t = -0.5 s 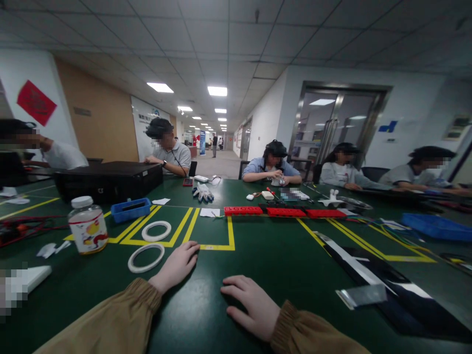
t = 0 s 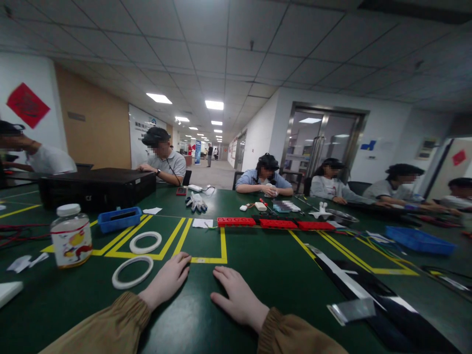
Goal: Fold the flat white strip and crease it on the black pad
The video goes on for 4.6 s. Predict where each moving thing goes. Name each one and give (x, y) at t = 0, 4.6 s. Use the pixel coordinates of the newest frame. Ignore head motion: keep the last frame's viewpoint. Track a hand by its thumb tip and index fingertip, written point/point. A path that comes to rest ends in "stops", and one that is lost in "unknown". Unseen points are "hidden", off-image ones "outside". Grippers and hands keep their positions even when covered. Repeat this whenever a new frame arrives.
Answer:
left hand: (189, 266)/(195, 260) (205, 301)/(214, 298)

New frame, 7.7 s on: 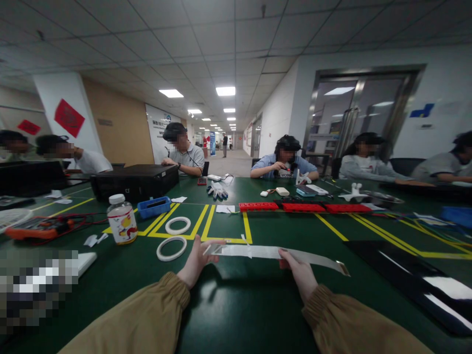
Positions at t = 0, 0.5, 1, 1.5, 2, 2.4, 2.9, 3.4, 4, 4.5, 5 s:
flat white ribbon strip: (269, 253) (265, 255) (254, 253) (258, 262) (253, 271) (253, 271) (252, 273) (258, 262) (263, 259) (266, 250) (266, 255)
left hand: (204, 234)/(225, 244) (222, 248)/(223, 240) (211, 241)/(214, 237) (218, 254)/(224, 250) (230, 260)/(231, 262) (231, 262)/(231, 257) (230, 263)/(229, 268) (225, 253)/(228, 258) (221, 248)/(222, 254) (217, 244)/(220, 249) (212, 243)/(216, 248)
right hand: (279, 250)/(278, 253) (276, 253)/(274, 251) (272, 260)/(261, 250) (266, 264)/(262, 262) (263, 269)/(260, 272) (262, 270)/(259, 271) (264, 272)/(259, 273) (269, 262)/(265, 263) (280, 256)/(278, 256) (367, 260)/(363, 260) unknown

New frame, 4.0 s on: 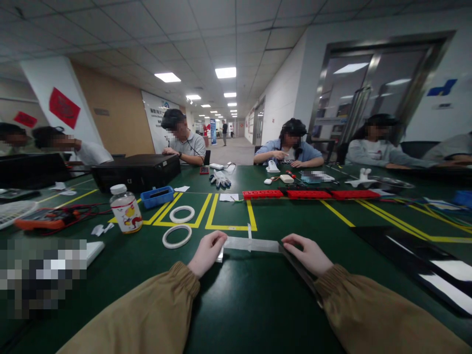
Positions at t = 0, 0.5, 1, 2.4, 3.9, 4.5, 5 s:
flat white ribbon strip: (269, 246) (272, 238) (273, 242) (271, 258) (269, 256) (267, 252) (268, 248)
glossy black pad: (417, 264) (419, 257) hidden (262, 251) stops
left hand: (226, 236)/(228, 242) (222, 233)/(226, 237) (218, 231)/(221, 236) (225, 236)/(225, 244) (244, 260)/(249, 246) (245, 259)/(248, 245) (242, 249)/(246, 247)
right hand: (286, 243)/(284, 243) (374, 246)/(370, 245) unknown

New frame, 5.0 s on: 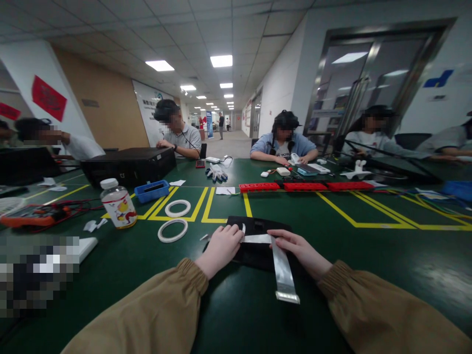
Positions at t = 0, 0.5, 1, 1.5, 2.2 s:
flat white ribbon strip: (264, 239) (264, 243) (265, 246) stops
left hand: (238, 241)/(243, 239) (240, 242)/(243, 242) (244, 250)/(244, 248) (242, 250)/(242, 252) (246, 241)/(247, 232)
right hand: (275, 239)/(267, 233) (274, 244)/(267, 241) (274, 249)/(268, 243) (274, 253)/(268, 246) (275, 252)/(267, 247)

